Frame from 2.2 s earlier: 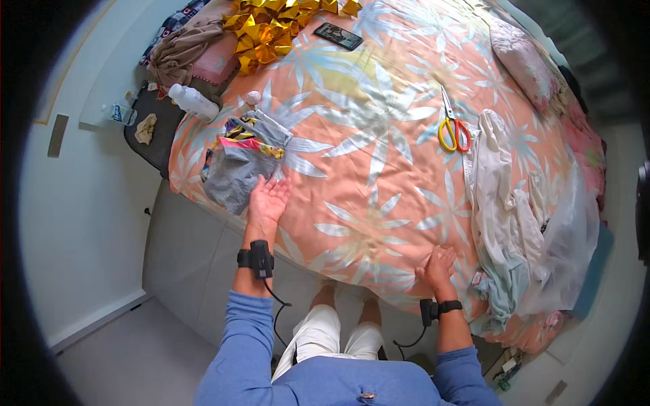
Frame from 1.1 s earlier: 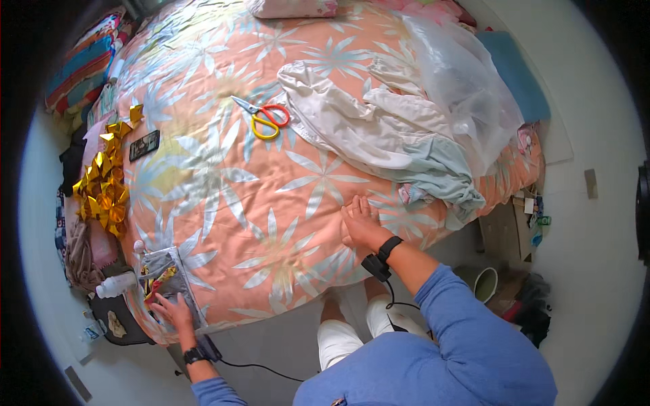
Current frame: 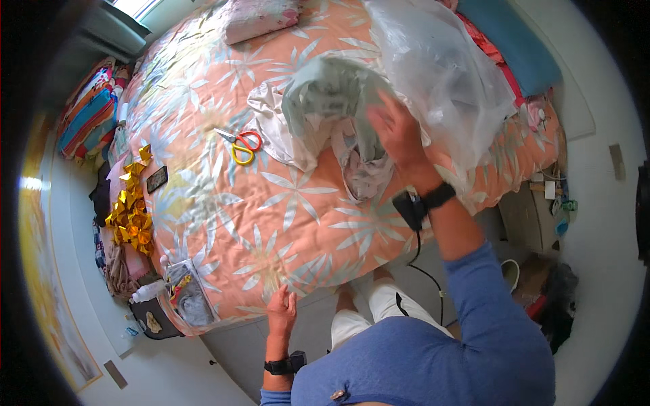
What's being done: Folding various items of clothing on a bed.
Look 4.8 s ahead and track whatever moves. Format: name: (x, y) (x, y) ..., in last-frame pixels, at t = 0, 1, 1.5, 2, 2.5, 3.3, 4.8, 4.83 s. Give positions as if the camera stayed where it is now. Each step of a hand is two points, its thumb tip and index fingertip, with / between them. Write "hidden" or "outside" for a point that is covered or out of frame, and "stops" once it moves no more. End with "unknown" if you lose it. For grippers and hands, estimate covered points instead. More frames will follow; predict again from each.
pink floral blouse: (364, 175) (341, 244) (260, 272) (238, 320) (188, 310) (220, 292) (211, 306) (212, 307)
white and pale green garment: (320, 107) (159, 402) stops
left hand: (293, 294)/(285, 285) (285, 271)/(266, 252) (245, 320)/(244, 289) (176, 337)/(169, 304) (120, 348)/(113, 325) (242, 333)/(219, 291) (185, 308)/(178, 285) (192, 313)/(185, 287)
right hand: (374, 119)/(379, 99) (457, 282)/(432, 250) (432, 56)/outside (257, 315)/(263, 285) (278, 326)/(233, 281) (154, 266)/(152, 278) (145, 290)/(149, 306) (143, 292)/(148, 308)

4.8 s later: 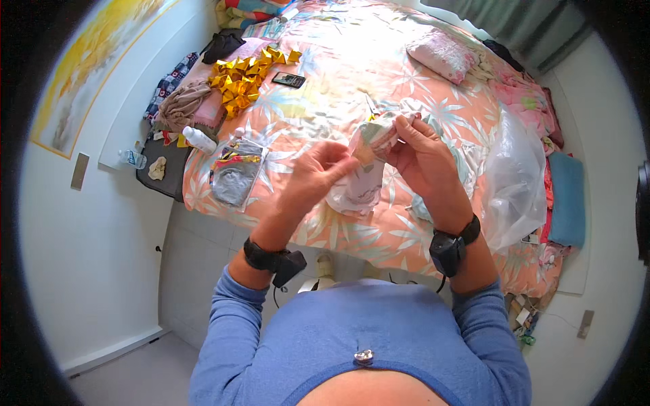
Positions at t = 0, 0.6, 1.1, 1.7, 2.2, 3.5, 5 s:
pink floral blouse: (361, 175) (349, 187) (342, 173) (339, 187) (333, 217) (387, 198) (390, 106)
left hand: (354, 163)/(344, 148) (333, 165)/(347, 157) (325, 154)/(355, 157) (251, 132)/(271, 137) (353, 187)/(353, 186) (302, 175)/(314, 172) (404, 132)/(401, 124)
right hand: (406, 119)/(395, 126) (367, 136)/(360, 147) (338, 173)/(344, 175) (418, 157)/(424, 161) (310, 184)/(316, 188) (524, 124)/(517, 127) (367, 176)/(357, 146)

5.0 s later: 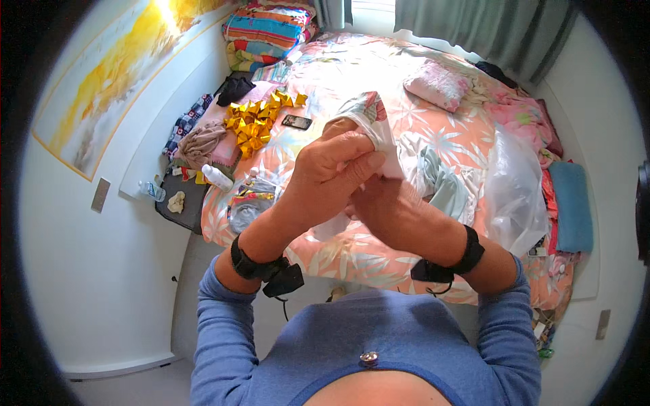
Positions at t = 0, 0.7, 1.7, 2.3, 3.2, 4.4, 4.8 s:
pink floral blouse: (369, 142) (390, 173) (363, 192) (379, 190) (384, 186) (352, 190) (345, 203)
left hand: (376, 161)/(374, 156) (336, 184)/(332, 183) (322, 177)/(368, 159) (320, 189)/(339, 161) (383, 257)/(385, 253) (235, 203)/(333, 150) (245, 188)/(328, 151)
right hand: (358, 201)/(349, 177) (460, 85)/(454, 77) (396, 183)/(381, 181) (466, 151)/(433, 136) (391, 117)/(379, 94) (399, 167)/(385, 152) (400, 180)/(383, 147)

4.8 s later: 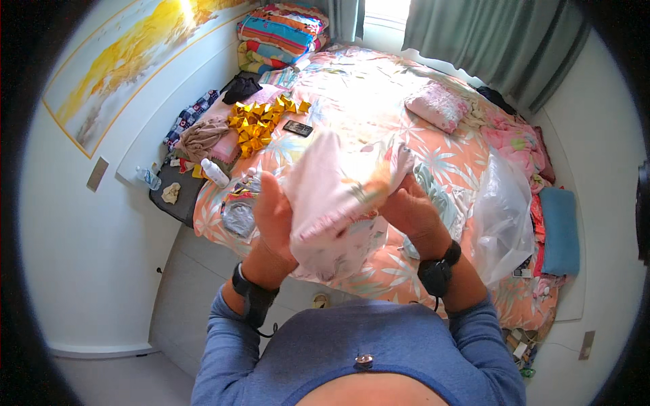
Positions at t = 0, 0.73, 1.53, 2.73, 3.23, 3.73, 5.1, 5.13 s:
pink floral blouse: (343, 203) (359, 210) (346, 236) (376, 228) (357, 232) (330, 227) (343, 220) (344, 224)
left hand: (256, 175)/(333, 154) (293, 150)/(361, 154) (309, 157)/(367, 163) (315, 223)/(318, 214) (265, 222)/(267, 207) (230, 176)/(230, 173) (252, 168)/(252, 176) (258, 165)/(259, 173)
right hand: (396, 188)/(382, 157) (435, 163)/(446, 150) (377, 205)/(377, 203) (433, 169)/(436, 167) (451, 165)/(461, 161) (434, 206)/(438, 170) (440, 160)/(435, 161) (431, 159)/(425, 160)

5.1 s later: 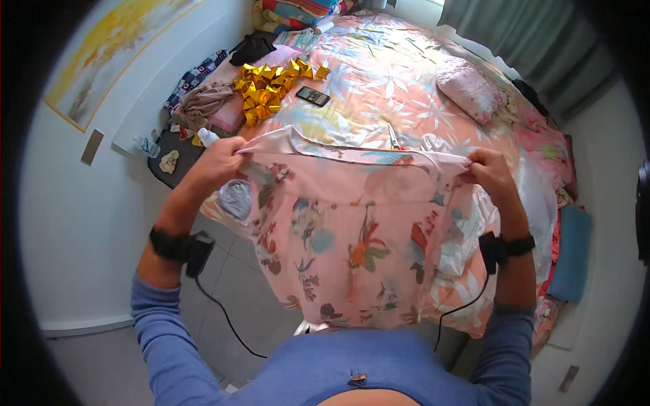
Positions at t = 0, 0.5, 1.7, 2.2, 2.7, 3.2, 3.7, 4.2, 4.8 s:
pink floral blouse: (353, 231) (347, 211) (342, 217) (343, 212) (342, 212) (339, 209) (331, 211) (299, 161) (356, 158)
left hand: (252, 151)/(254, 160) (280, 197)/(274, 187) (267, 262)/(262, 249) (251, 255)/(250, 251) (255, 241)/(249, 235) (259, 244)/(253, 232) (210, 225)/(210, 221) (109, 126)/(111, 125) (102, 84)/(102, 84)
right hand: (470, 165)/(463, 165) (429, 207)/(428, 204) (403, 291)/(402, 276) (424, 282)/(425, 273) (441, 266)/(440, 262) (448, 252)/(447, 253) (487, 249)/(485, 242) (607, 173)/(604, 162) (597, 122)/(591, 119)

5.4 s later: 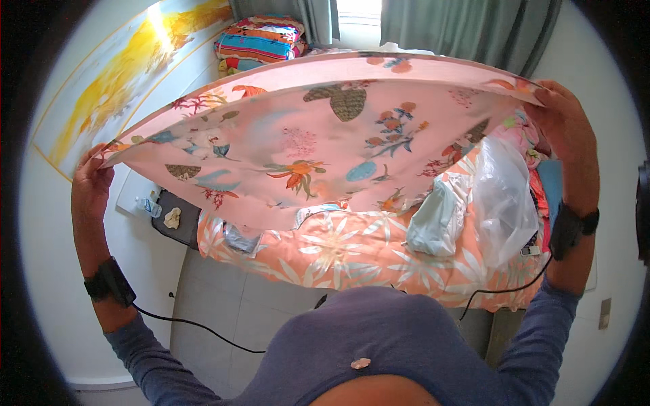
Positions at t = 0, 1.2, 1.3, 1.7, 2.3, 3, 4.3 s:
pink floral blouse: (320, 142) (319, 129) (317, 123) (326, 187) (342, 240) (342, 243) (324, 232)
left hand: (96, 158)/(101, 147) (151, 113)/(152, 106) (150, 116)/(150, 109) (205, 230)/(205, 227) (266, 285)/(267, 285) (329, 227)/(329, 212) (291, 184)/(299, 175)
right hand: (537, 90)/(528, 83) (478, 64)/(476, 59) (482, 65)/(480, 60) (472, 206)/(471, 200) (445, 260)/(444, 264) (353, 216)/(349, 196) (363, 229)/(357, 203)

